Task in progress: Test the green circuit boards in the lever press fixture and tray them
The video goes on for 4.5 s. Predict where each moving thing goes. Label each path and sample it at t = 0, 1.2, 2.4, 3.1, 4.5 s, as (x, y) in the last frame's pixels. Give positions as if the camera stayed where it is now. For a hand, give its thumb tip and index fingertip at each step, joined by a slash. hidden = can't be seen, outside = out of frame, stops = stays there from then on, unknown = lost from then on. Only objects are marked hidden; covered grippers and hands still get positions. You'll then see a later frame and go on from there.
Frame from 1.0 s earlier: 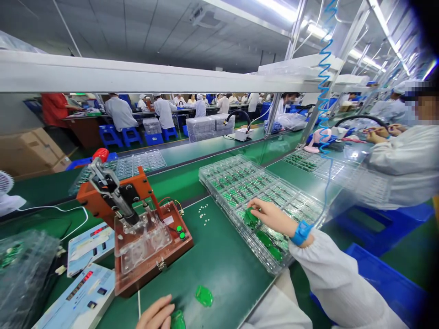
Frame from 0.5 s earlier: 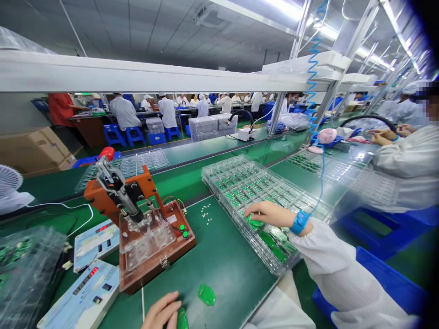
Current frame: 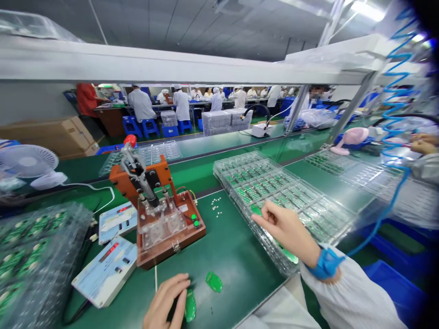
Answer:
green oval circuit board: (214, 281) (174, 224) (172, 227) (168, 228) (168, 228)
green oval circuit board: (190, 306) (190, 307) (156, 234) stops
press lever with red knob: (130, 142) (130, 142) (130, 142) (130, 142) (141, 199)
left hand: (186, 292)/(190, 285) (191, 325)/(192, 312) (154, 242)/(155, 236) (197, 274)/(200, 258) (196, 265)/(198, 259)
right hand: (250, 218)/(266, 225) (176, 230)/(172, 223) (178, 232)/(174, 226) (164, 163)/(165, 150) (150, 216)/(127, 211)

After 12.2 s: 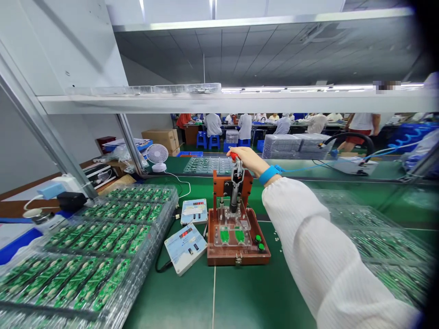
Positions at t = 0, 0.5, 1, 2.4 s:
green oval circuit board: (239, 236) (239, 236) (240, 236) (334, 242)
right hand: (229, 148)/(226, 157) (264, 196)/(260, 197) (242, 231)/(237, 227) (333, 236)/(327, 234)

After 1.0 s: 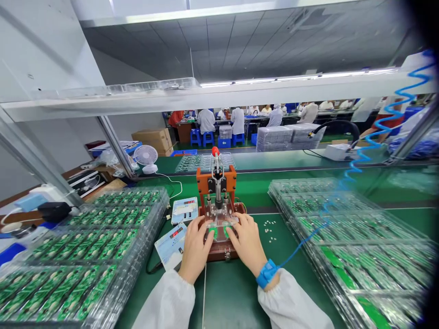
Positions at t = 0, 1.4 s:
green oval circuit board: (227, 232) (317, 229)
left hand: (210, 230)/(212, 223) (218, 260)/(227, 258)
right hand: (229, 227)/(225, 223) (317, 224)/(312, 222)

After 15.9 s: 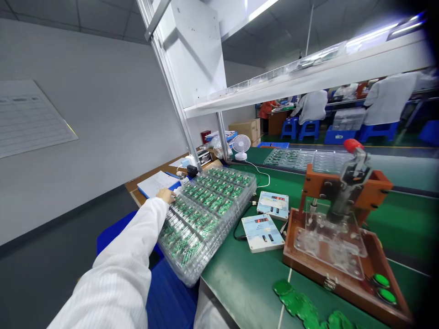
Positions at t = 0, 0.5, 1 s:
bunch of green circuit boards: (174, 196) (174, 194) (304, 320)
left hand: (174, 199)/(173, 195) (173, 196)/(172, 194) (295, 321)/outside

